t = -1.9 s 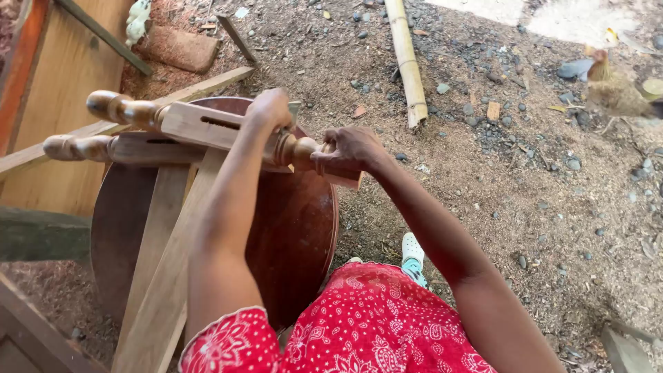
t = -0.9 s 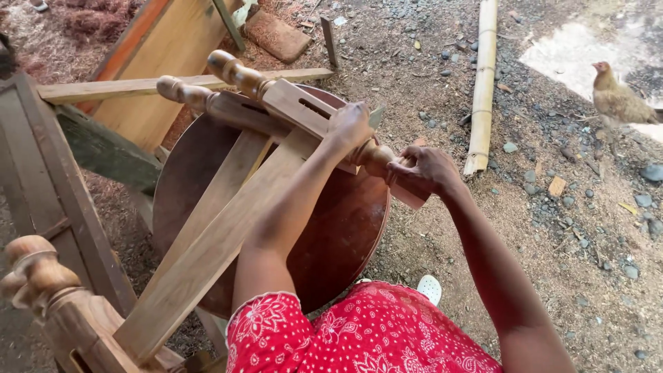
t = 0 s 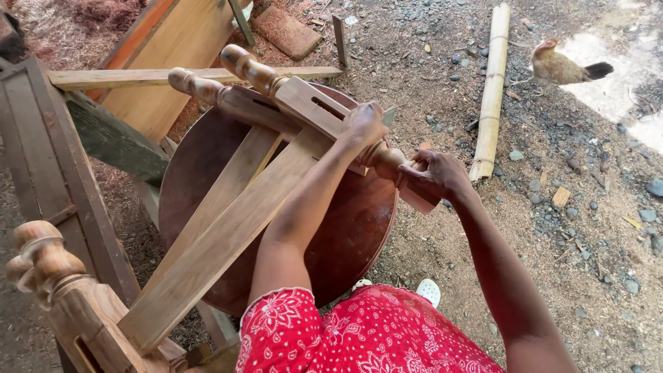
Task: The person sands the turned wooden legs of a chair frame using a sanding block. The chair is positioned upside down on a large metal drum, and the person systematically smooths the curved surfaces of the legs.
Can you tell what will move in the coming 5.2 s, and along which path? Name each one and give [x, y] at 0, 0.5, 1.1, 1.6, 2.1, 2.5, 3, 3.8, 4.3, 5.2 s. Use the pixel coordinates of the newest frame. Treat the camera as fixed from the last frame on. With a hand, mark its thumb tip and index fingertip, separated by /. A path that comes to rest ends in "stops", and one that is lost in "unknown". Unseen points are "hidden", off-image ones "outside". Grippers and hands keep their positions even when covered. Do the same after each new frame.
left hand: [384, 130]/[379, 123] [380, 131]/[376, 125] [379, 133]/[376, 129] [383, 124]/[383, 127] [380, 130]/[378, 135] [378, 134]/[372, 141] [378, 139]/[373, 148] [378, 135]/[373, 144] [376, 136]/[373, 146] [381, 127]/[378, 140]

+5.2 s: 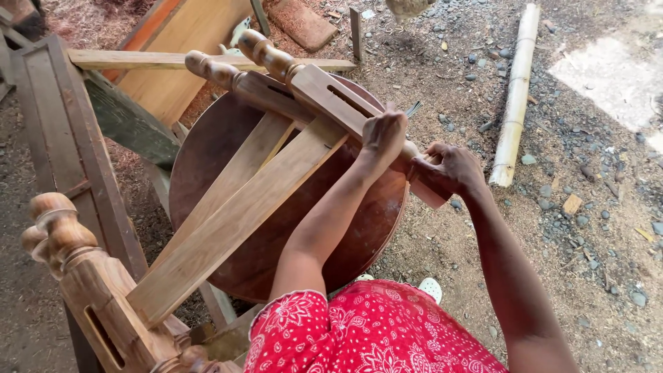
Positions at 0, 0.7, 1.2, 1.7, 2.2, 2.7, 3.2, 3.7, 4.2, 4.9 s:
folded gray sandpaper block: [411, 111] [378, 147] [376, 147] [377, 150] [382, 152] [376, 151] [381, 147] [387, 138] [382, 142] [373, 137]
left hand: [397, 118]/[394, 131] [372, 150]/[368, 148] [377, 150]/[374, 135] [376, 152]/[377, 134] [373, 151]/[380, 135] [371, 154]/[376, 137] [374, 148]/[382, 128] [381, 140]/[388, 120] [376, 148]/[383, 127] [375, 142]/[374, 125]
right hand: [425, 164]/[427, 157] [416, 162]/[430, 156] stops

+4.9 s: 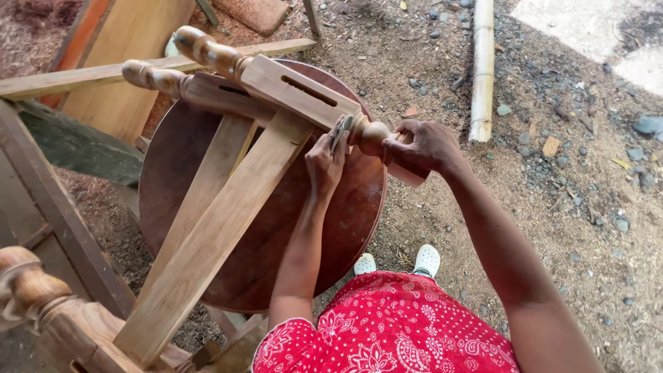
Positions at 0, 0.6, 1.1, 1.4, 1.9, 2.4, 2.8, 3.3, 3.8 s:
folded gray sandpaper block: [341, 132] [342, 133] [344, 131] [345, 129] [336, 149] [348, 135] [355, 127] [354, 132] [347, 149]
left hand: [344, 136]/[339, 119] [346, 134]/[341, 117] [347, 136]/[344, 119] [348, 134]/[343, 119] [339, 150]/[335, 135] [353, 138]/[345, 117] [355, 134]/[350, 109] [352, 137]/[351, 114] [346, 154]/[345, 134]

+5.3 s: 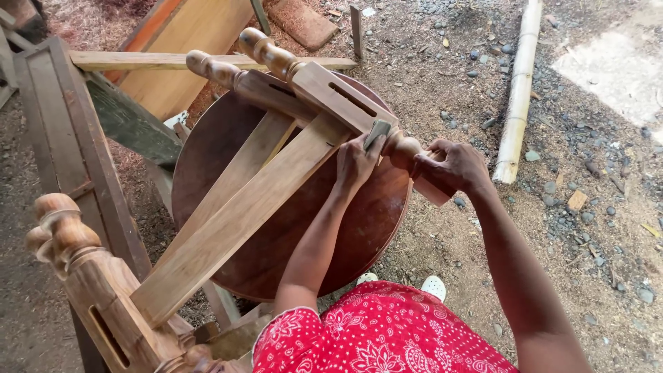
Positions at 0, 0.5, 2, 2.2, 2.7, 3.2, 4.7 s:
folded gray sandpaper block: [377, 134] [379, 140] [383, 136] [376, 145] [375, 146] [384, 147] [374, 150]
left hand: [381, 136]/[378, 130] [381, 142]/[377, 133] [386, 139]/[383, 125] [380, 148]/[378, 134] [379, 147]/[379, 131] [379, 153]/[384, 130] [375, 156]/[376, 135]

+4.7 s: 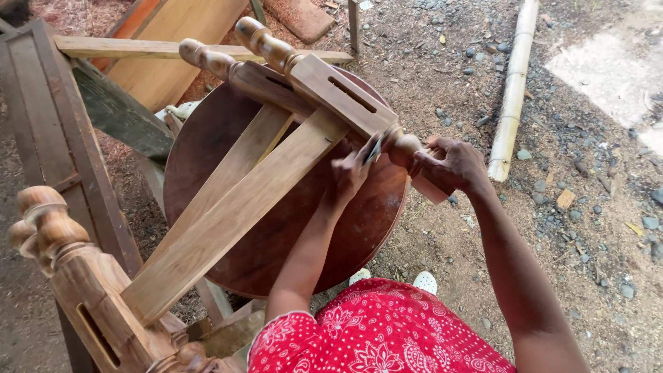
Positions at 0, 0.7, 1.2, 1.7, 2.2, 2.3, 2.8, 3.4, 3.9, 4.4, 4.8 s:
folded gray sandpaper block: [372, 149] [330, 192] [341, 187] [340, 190] [340, 192] [348, 188] [343, 190] [380, 172] [413, 158] [411, 156] [405, 163]
left hand: [373, 155]/[375, 134] [335, 192]/[337, 196] [346, 187]/[348, 196] [346, 189]/[349, 197] [344, 191]/[347, 200] [352, 187]/[356, 194] [346, 190]/[352, 195] [380, 177]/[379, 167] [411, 161]/[409, 149] [411, 155]/[410, 152] [405, 168]/[406, 152]
right hand: [418, 159]/[429, 147] [365, 140]/[359, 102] [375, 144]/[384, 111] [391, 166]/[387, 142] [396, 162]/[392, 138] [390, 167]/[395, 131] [420, 150]/[424, 129] [430, 139]/[434, 146] [434, 139]/[431, 152] [431, 138]/[426, 147] [429, 130]/[426, 151]

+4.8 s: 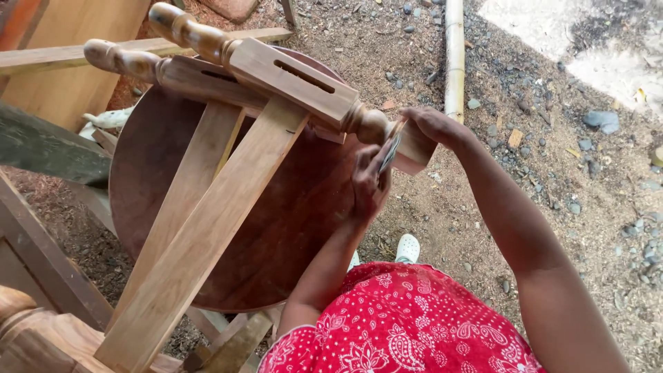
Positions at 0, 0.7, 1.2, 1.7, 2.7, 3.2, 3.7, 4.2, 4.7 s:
folded gray sandpaper block: [390, 152] [377, 158] [371, 159] [370, 157] [367, 155] [368, 161] [368, 159] [371, 160] [372, 152]
left hand: [390, 158]/[389, 141] [372, 167]/[372, 157] [371, 157]/[378, 156] [378, 155]/[384, 162] [379, 152]/[376, 157] [373, 155]/[377, 166] [372, 150]/[381, 163] [377, 157]/[374, 166] [377, 148]/[374, 155]

